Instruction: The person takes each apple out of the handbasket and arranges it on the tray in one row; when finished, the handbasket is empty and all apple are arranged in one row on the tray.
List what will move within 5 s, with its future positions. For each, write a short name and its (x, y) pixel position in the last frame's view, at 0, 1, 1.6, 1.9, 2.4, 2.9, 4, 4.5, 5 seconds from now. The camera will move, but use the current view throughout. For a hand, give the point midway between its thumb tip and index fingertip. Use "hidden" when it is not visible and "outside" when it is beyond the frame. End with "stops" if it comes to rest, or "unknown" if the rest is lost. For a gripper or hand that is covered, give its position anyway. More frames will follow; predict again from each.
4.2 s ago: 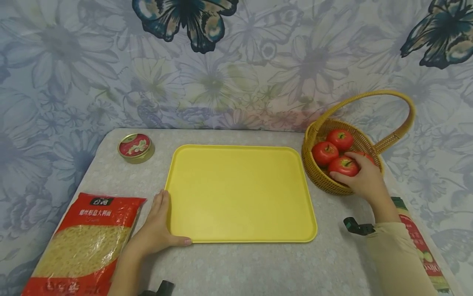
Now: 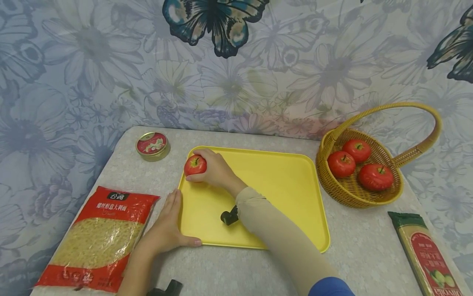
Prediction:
right hand: (184, 165) (187, 164) (212, 157) (239, 158) (296, 164) (334, 152) (332, 155) (331, 158) (330, 160)

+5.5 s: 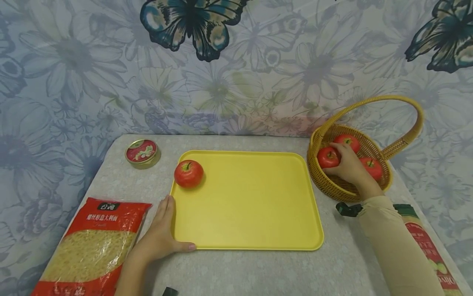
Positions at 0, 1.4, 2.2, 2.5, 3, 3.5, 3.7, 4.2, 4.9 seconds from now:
red apple: (329, 158) (329, 162) (251, 168) (236, 169) (227, 173) (224, 173) stops
right hand: (318, 156) (317, 160) (240, 167) (227, 169) (218, 172) (215, 173) stops

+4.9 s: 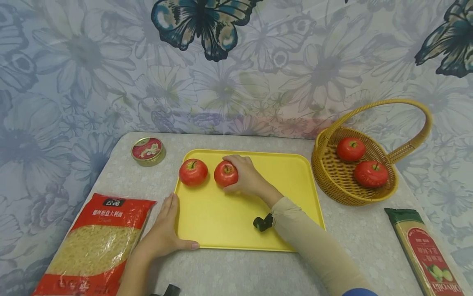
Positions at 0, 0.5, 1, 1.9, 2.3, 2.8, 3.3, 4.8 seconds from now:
right hand: (217, 174) (223, 169) (260, 165) (351, 160) (356, 158) (360, 159) (362, 162) (353, 170)

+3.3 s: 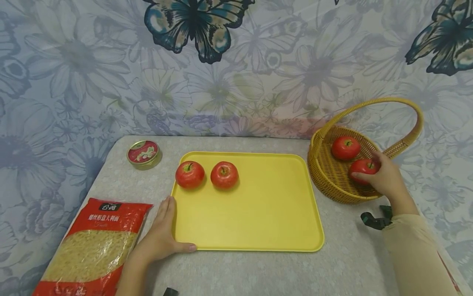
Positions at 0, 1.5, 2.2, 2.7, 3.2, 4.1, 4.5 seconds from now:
red apple: (364, 171) (357, 172) (362, 164) (334, 161) (283, 167) (262, 175) (261, 175)
right hand: (357, 160) (348, 169) (349, 159) (319, 158) (272, 166) (252, 173) (251, 173)

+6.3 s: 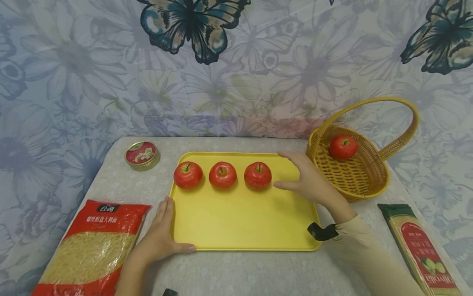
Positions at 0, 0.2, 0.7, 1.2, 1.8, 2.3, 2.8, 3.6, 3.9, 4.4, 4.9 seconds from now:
red apple: (343, 147) (343, 147) (343, 147) (343, 147) (343, 147) (341, 146) (342, 150) (345, 150) (348, 150) (336, 156) (300, 173)
right hand: (270, 168) (289, 164) (327, 147) (334, 141) (335, 140) (334, 144) (335, 150) (335, 151) (336, 150) (322, 155) (289, 172)

